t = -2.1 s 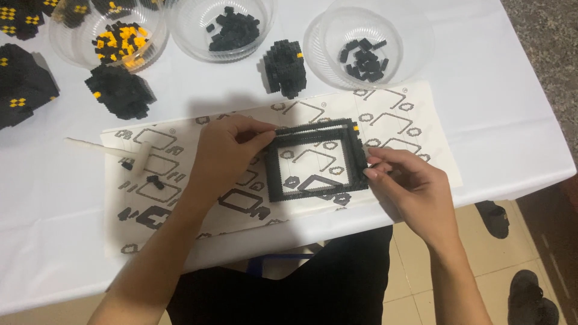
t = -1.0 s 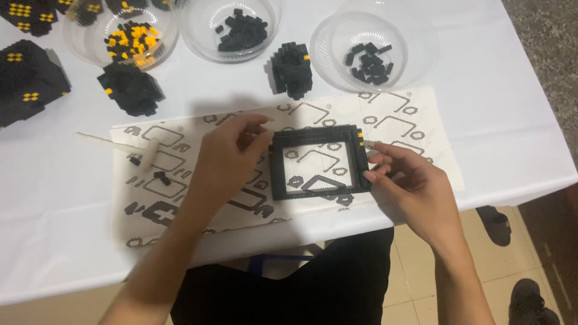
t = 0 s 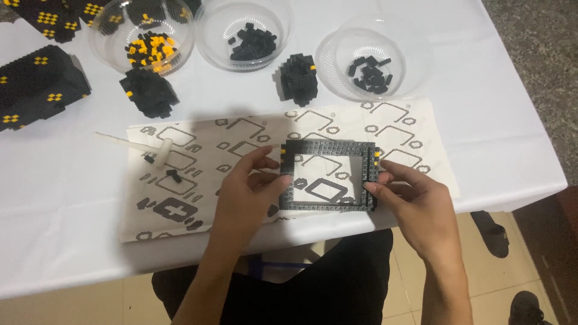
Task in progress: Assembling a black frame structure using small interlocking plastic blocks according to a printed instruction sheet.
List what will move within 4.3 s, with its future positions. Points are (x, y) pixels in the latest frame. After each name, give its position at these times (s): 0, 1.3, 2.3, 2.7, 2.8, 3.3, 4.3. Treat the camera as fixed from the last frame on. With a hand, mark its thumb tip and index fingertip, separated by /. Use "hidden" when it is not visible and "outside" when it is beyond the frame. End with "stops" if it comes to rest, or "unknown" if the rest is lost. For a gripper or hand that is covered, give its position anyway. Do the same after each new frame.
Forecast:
black rectangular block frame: (328, 176) (6, 170) (9, 174) (6, 175) (13, 173) outside outside
left hand: (287, 179)/(268, 151) outside outside outside outside (5, 198)/(9, 179) outside
right hand: (363, 185)/(379, 165) (24, 182)/(54, 165) outside/(40, 178) (30, 218)/(39, 196) (52, 212)/(41, 212) (33, 210)/(47, 179) (376, 97)/(373, 93)

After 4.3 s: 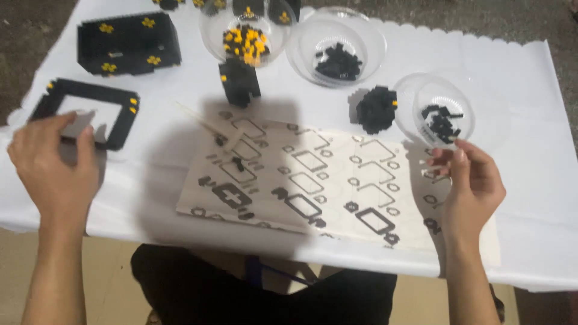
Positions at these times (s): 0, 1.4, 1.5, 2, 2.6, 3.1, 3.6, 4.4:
black block cluster with yellow stud: (239, 82) (239, 82) (239, 82) (239, 82) (243, 84) (264, 91) stops
left hand: (88, 129)/(77, 119) (210, 126)/(213, 122) (222, 91)/(224, 89) (227, 67)/(226, 52) (240, 102)/(232, 55) (257, 103)/(255, 58) (261, 102)/(262, 66) (259, 104)/(262, 76)
right hand: (463, 151)/(458, 146) (408, 114)/(405, 106) (416, 97)/(413, 92) (419, 101)/(419, 94) (371, 127)/(398, 84) (370, 117)/(392, 85) (373, 116)/(394, 84) (377, 117)/(384, 93)

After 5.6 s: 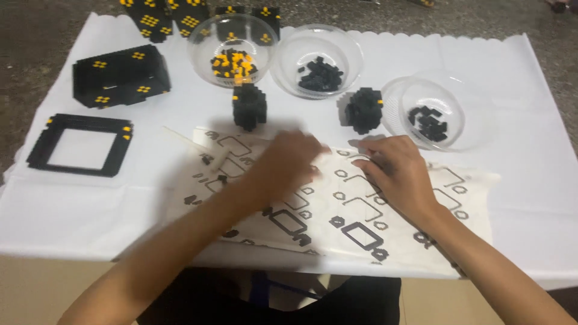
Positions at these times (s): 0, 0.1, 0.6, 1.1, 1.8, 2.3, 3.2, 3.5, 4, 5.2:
small white plastic mallet: (198, 148) (198, 148) (178, 136) stops
left hand: (320, 178)/(326, 157) (326, 218)/(336, 189) (203, 169)/(226, 144) (239, 197)/(248, 175) (275, 233)/(290, 226) (324, 190)/(325, 155) (322, 154)/(332, 136) (328, 142)/(330, 137) (328, 138)/(329, 134) (309, 155)/(319, 132)
right hand: (355, 162)/(360, 143) (353, 160)/(357, 143) (357, 239)/(349, 200) (382, 255)/(371, 236) (389, 258)/(382, 245) (380, 213)/(381, 184) (351, 158)/(347, 145) (355, 155)/(350, 141) (352, 141)/(349, 136) (389, 146)/(381, 129)

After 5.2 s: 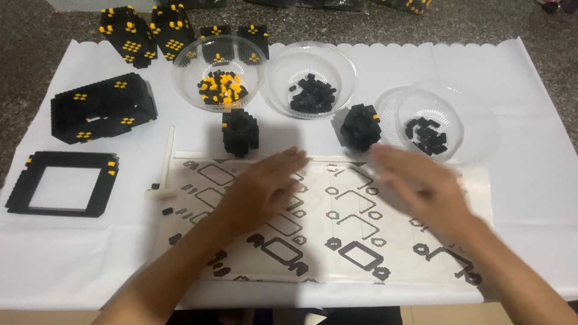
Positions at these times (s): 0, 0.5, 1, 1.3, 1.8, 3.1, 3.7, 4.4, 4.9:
printed instruction sheet: (323, 221) (326, 217) (326, 215) stops
small black brick: hidden hidden hidden (430, 127) (421, 120) stops
left hand: (299, 186)/(308, 161) (303, 209)/(309, 160) (308, 213)/(314, 167) (308, 213)/(315, 167) (312, 199)/(314, 166) (333, 162)/(336, 151) (332, 162)/(335, 152) (328, 158)/(333, 151) (320, 158)/(329, 159)
right hand: (381, 175)/(373, 157) (433, 136)/(431, 112) (425, 137)/(420, 129) (436, 135)/(425, 128) (433, 115)/(427, 103) (348, 165)/(344, 159) (349, 164)/(346, 154) (348, 163)/(347, 153) (344, 164)/(340, 155)

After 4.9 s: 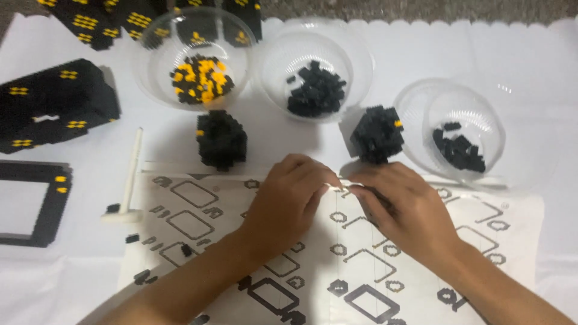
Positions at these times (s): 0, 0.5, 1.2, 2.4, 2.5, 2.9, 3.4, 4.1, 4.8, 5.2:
printed instruction sheet: (330, 257) (326, 247) (329, 236) (334, 261) (335, 262) (336, 266) (336, 268) (338, 271) (334, 261) (332, 238)
left hand: (323, 184)/(336, 186) (319, 187)/(335, 190) (326, 189)/(338, 193) (327, 186)/(333, 171) (326, 187)/(333, 171) (325, 190)/(335, 169) (229, 104)/(231, 90) (198, 80)/(204, 54) (193, 69)/(224, 48) (202, 57)/(227, 47)
right hand: (355, 194)/(349, 180) (354, 194)/(347, 180) (354, 197)/(348, 185) (367, 194)/(362, 177) (368, 194)/(362, 175) (371, 194)/(365, 173) (372, 193)/(365, 175) (377, 199)/(369, 181) (372, 192)/(364, 178) (369, 190)/(363, 179)

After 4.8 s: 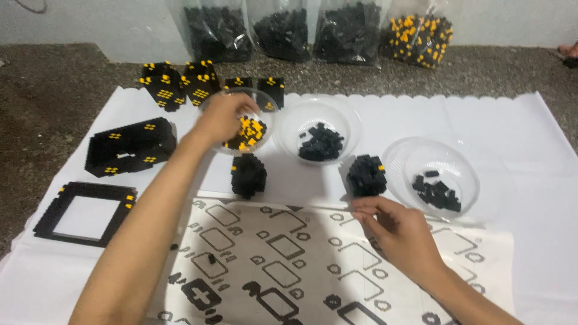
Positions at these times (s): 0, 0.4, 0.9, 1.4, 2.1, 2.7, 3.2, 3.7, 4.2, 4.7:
printed instruction sheet: (327, 271) (328, 256) (329, 254) (330, 257) (330, 254) (329, 252) (327, 263) (328, 261) (329, 268) (327, 273)
left hand: (234, 127)/(256, 114) (241, 119)/(259, 113) (234, 122)/(253, 120) (229, 114)/(235, 118) (211, 116)/(232, 122) (232, 124)/(242, 126) (229, 120)/(243, 125) (227, 110)/(234, 106) (225, 118)/(235, 121) (230, 121)/(236, 117)

